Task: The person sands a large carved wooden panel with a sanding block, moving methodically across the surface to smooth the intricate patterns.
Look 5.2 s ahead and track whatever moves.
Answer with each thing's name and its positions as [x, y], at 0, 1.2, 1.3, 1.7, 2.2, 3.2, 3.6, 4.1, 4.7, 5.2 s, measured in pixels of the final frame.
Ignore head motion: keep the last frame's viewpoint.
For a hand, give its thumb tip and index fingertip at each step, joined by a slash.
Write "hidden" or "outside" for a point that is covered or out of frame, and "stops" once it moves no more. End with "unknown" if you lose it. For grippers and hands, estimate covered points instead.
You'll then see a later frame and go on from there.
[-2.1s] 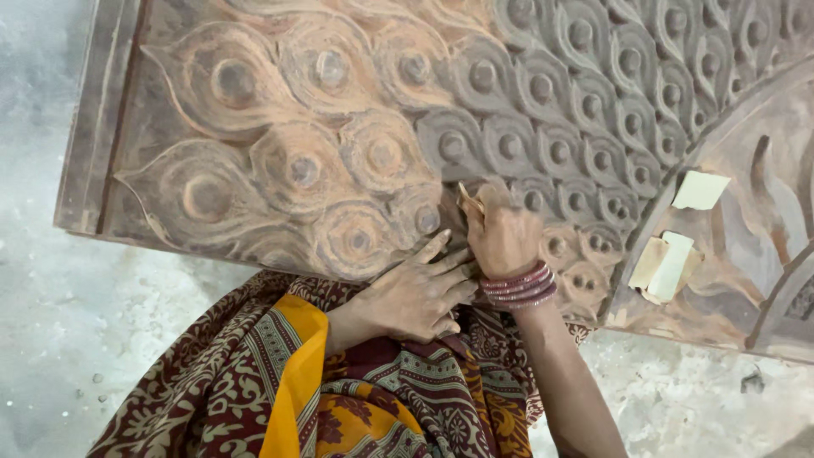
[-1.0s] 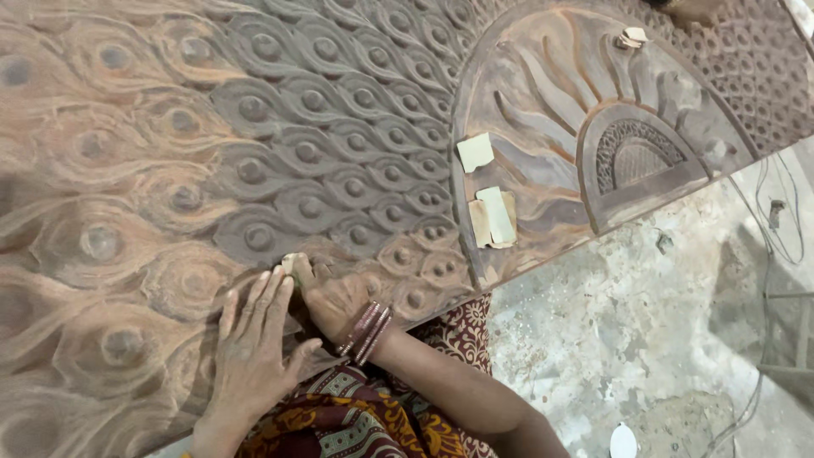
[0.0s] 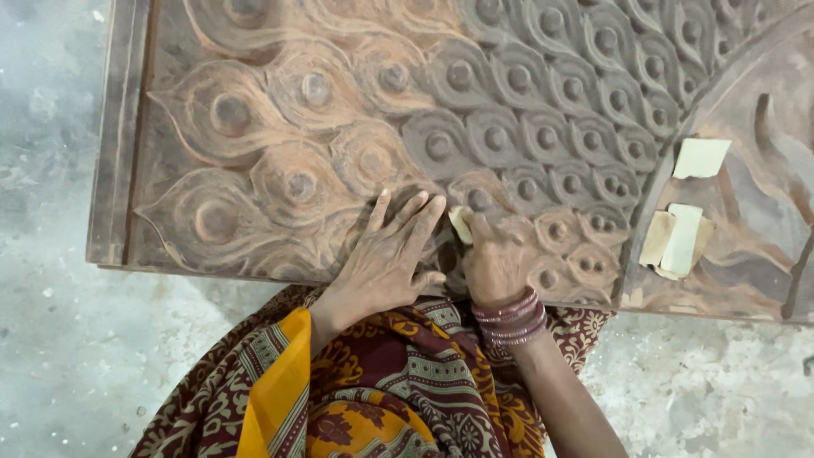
small folded piece of sandpaper: [460, 223] [451, 203] [450, 208] [456, 193] [459, 210] [445, 220] [447, 225] [490, 220] [487, 211] [465, 202]
left hand: [444, 278]/[442, 196] [435, 248]/[460, 175] [436, 248]/[462, 172] [445, 249]/[470, 178] [452, 226]/[478, 187] [419, 236]/[434, 225] [444, 232]/[452, 219] [455, 232]/[462, 217] [462, 228]/[474, 211] [456, 200]/[469, 191]
right hand: [469, 236]/[465, 204] [455, 232]/[468, 207] [456, 233]/[468, 206] [465, 232]/[470, 208] [464, 221]/[462, 190] [607, 301]/[609, 297] [586, 289]/[591, 289] [572, 273]/[584, 268] [574, 271]/[595, 265] [556, 266]/[588, 254]

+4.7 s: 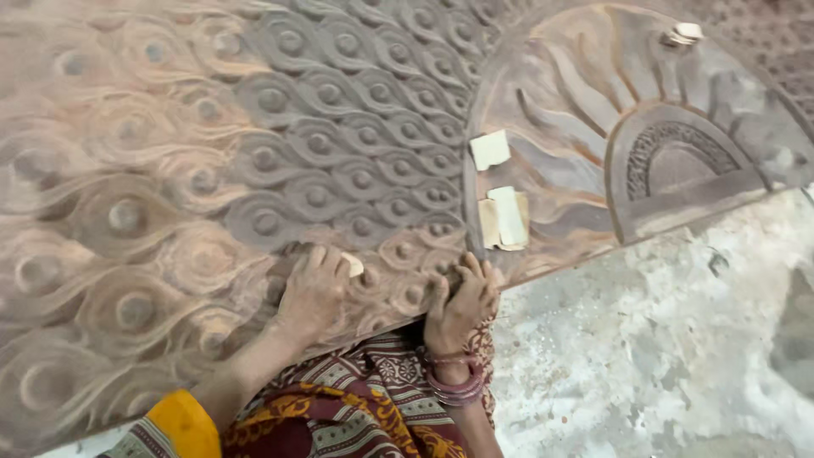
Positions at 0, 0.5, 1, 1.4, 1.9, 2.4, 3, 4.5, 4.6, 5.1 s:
small folded piece of sandpaper: [352, 265] [332, 266] [325, 256] [320, 263] [321, 244] [317, 251] [323, 257] hidden hidden hidden
left hand: [339, 288]/[341, 270] [323, 267]/[331, 256] [312, 265]/[328, 237] [309, 264]/[322, 239] [303, 261]/[318, 232] [299, 277]/[312, 245] [311, 264]/[326, 238] [307, 257]/[315, 213] [312, 255]/[317, 211] [322, 253]/[317, 209]

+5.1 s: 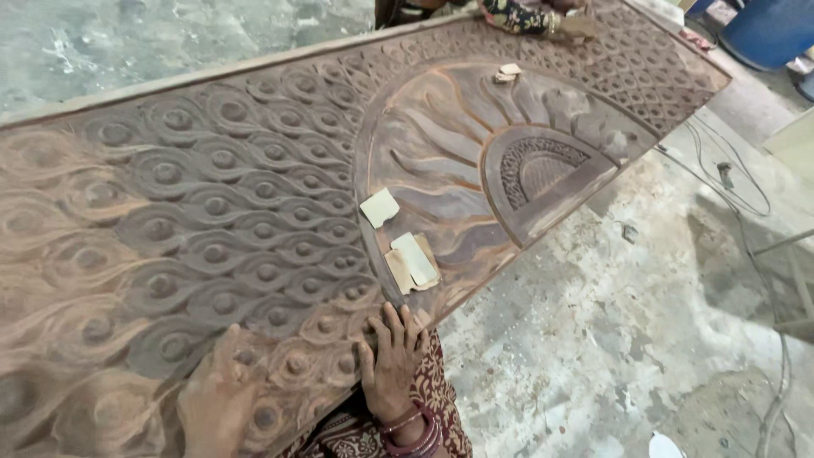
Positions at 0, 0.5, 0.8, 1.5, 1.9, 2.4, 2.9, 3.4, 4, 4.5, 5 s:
small folded piece of sandpaper: hidden hidden hidden hidden [240, 360] [246, 364] [242, 376] [225, 369] [225, 361] [234, 369] [211, 384]
left hand: [252, 369]/[230, 329] [232, 371]/[230, 326] [239, 369]/[234, 325] [239, 377]/[216, 332] [248, 373]/[219, 335] [254, 371]/[236, 355] [236, 383]/[236, 354] [223, 375]/[222, 355] [219, 370]/[217, 353] [238, 367]/[229, 361] [224, 368]/[206, 377]
right hand: [360, 346]/[371, 322] [361, 344]/[370, 321] [359, 348]/[370, 323] [360, 343]/[370, 320] [364, 342]/[375, 318] [363, 342]/[374, 318] [360, 342]/[371, 318] [358, 344]/[369, 320] [359, 346]/[370, 322] [365, 339]/[375, 313] [491, 329]/[452, 307]

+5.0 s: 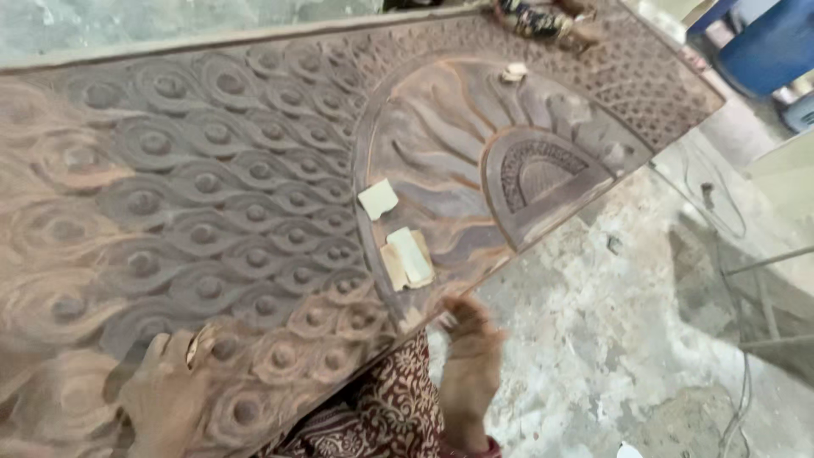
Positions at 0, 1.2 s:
small folded piece of sandpaper: [196, 346] [227, 319]
left hand: [211, 331]/[191, 338] [234, 329]/[212, 320]
right hand: [499, 328]/[461, 300] [295, 410]/[288, 435]

